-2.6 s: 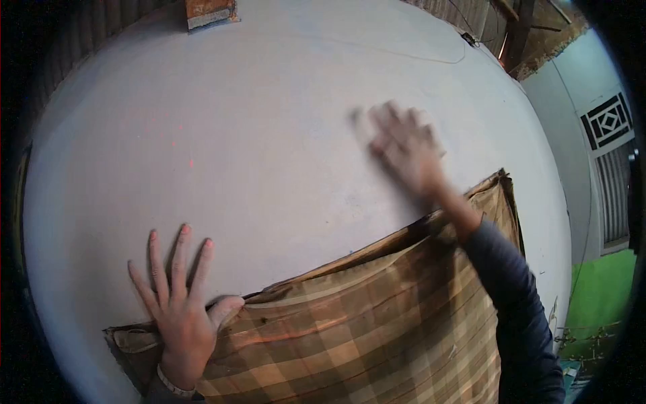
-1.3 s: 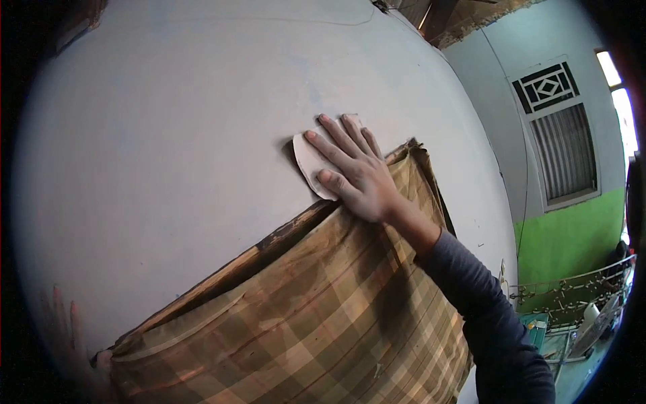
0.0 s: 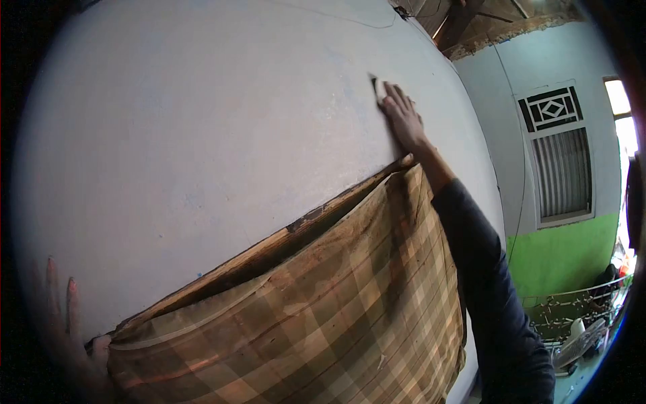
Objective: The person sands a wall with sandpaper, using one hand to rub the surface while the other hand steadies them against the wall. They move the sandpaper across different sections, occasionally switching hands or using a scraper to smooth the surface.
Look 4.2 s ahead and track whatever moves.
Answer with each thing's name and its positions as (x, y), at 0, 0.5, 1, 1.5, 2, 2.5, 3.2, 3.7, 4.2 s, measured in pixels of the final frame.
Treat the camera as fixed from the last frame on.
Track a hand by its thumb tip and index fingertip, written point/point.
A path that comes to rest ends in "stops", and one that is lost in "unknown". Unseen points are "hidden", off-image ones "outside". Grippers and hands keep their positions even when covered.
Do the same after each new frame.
pale sandpaper sheet: (389, 98) (341, 114) (305, 107) (67, 163) hidden (54, 89) (43, 121) hidden hidden
left hand: (100, 337)/(68, 275) (97, 332)/(67, 276) (105, 333)/(69, 282) (106, 343)/(66, 286) (98, 371)/(67, 319) unknown
right hand: (383, 99)/(383, 81) (336, 131)/(331, 92) (303, 114)/(298, 78) (73, 204)/(60, 167) unknown

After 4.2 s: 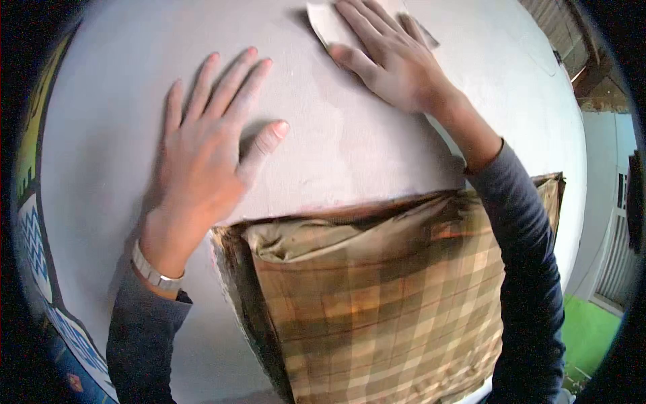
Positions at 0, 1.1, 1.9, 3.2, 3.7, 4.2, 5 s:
pale sandpaper sheet: (368, 28) (397, 38) (340, 3) outside outside outside (372, 16)
left hand: (274, 125)/(261, 60) (332, 61)/(301, 12) (289, 67)/(267, 23) unknown
right hand: (336, 35)/outside (363, 58)/(378, 4) (305, 9)/outside outside outside (286, 8)/outside (358, 23)/outside

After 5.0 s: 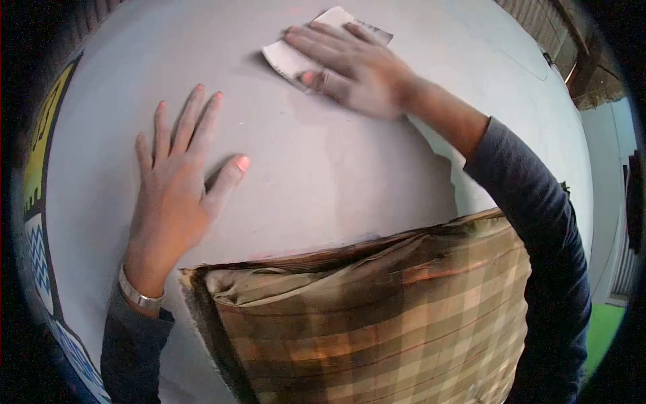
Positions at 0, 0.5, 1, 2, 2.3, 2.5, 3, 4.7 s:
pale sandpaper sheet: (323, 48) hidden hidden (336, 66) (312, 53) (344, 25) (375, 9) (343, 18)
left hand: (238, 157)/(210, 95) (271, 153)/(253, 90) unknown
right hand: (303, 59)/(300, 21) (348, 24)/(360, 8) unknown

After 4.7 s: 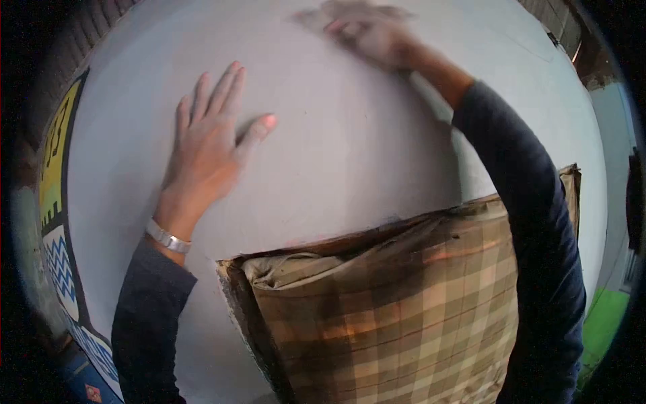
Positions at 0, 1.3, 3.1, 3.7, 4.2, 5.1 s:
pale sandpaper sheet: (350, 19) hidden (333, 44) (326, 44) (321, 45) (211, 196)
left hand: (271, 121)/(239, 66) (229, 157)/(223, 108) (188, 136)/(180, 92) (180, 140)/(170, 99) (184, 148)/(168, 106) (208, 359)/(180, 334)
right hand: (329, 38)/(317, 16) (280, 67)/(265, 39) (348, 57)/(335, 36) (328, 13)/(326, 5) (336, 44)/(333, 19) (187, 206)/(173, 168)

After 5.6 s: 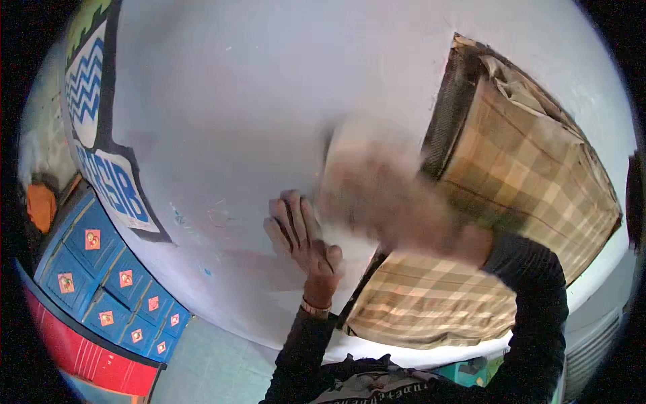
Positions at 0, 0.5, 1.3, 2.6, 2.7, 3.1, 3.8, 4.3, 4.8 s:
pale sandpaper sheet: (365, 167) (357, 210) (305, 154) (251, 215) (285, 250) (263, 237) (249, 235) (185, 182) (244, 205)
left hand: (337, 240)/(300, 195) (335, 273)/(296, 234) (348, 211)/(327, 166) (286, 225)/(252, 197) (302, 241)/(272, 215) (290, 229)/(258, 199) (276, 224)/(245, 193) (220, 195)/(199, 171) (291, 234)/(278, 197)
right hand: (375, 212)/(343, 196) (350, 248)/(321, 228) (343, 305)/(344, 287) (345, 230)/(337, 198) (338, 235)/(330, 205) (325, 247)/(316, 229) (329, 244)/(322, 228) (333, 247)/(330, 232) (328, 244)/(321, 226)

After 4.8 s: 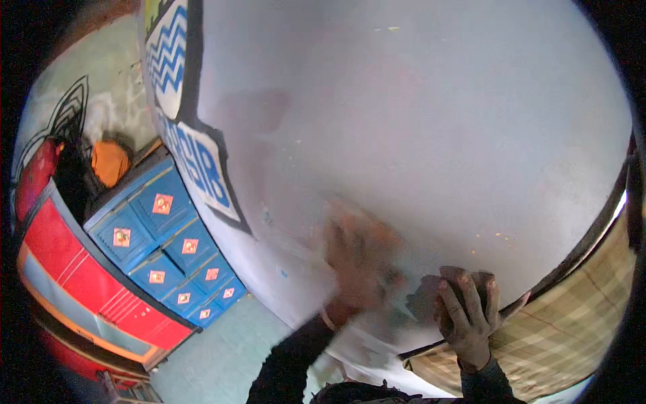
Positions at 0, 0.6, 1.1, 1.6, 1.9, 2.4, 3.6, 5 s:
pale sandpaper sheet: (359, 234) (378, 140) (435, 183) (442, 220) (440, 219) (374, 238) (381, 289) (419, 211)
left hand: (406, 280)/(404, 235) (446, 208)/(433, 148) (485, 227)/(482, 167) (485, 245)/(496, 198) (472, 258)/(475, 219) (417, 273)/(418, 236) (409, 295)/(407, 261) (465, 253)/(460, 191)
right hand: (440, 298)/(443, 280) (431, 311)/(435, 284) (432, 314)/(435, 287) (434, 308)/(442, 283) (435, 305)/(444, 279) (430, 308)/(432, 286) (440, 314)/(441, 296) (431, 316)/(432, 292)

